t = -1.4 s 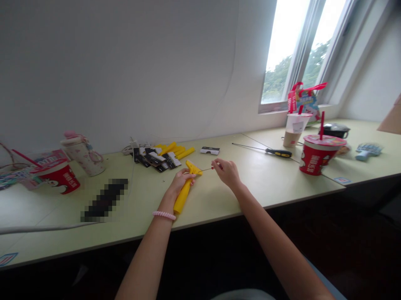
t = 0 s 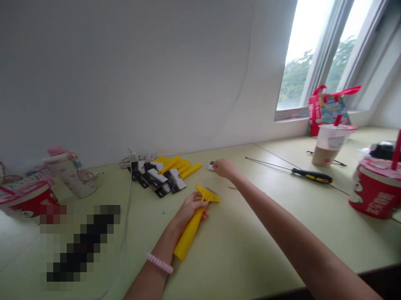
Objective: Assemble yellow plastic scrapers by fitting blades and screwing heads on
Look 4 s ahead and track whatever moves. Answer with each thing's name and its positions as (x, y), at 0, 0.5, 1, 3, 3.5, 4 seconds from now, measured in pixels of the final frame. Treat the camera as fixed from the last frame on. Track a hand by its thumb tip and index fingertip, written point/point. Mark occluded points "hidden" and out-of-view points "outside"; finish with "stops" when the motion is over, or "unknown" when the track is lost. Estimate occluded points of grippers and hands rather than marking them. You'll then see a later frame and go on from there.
yellow plastic scraper: (194, 223) (195, 223) (197, 226) hidden hidden (196, 233)
right hand: (217, 169)/(214, 171) (204, 164)/(203, 166) (204, 180)/(203, 181) (170, 201)/(167, 202) unknown

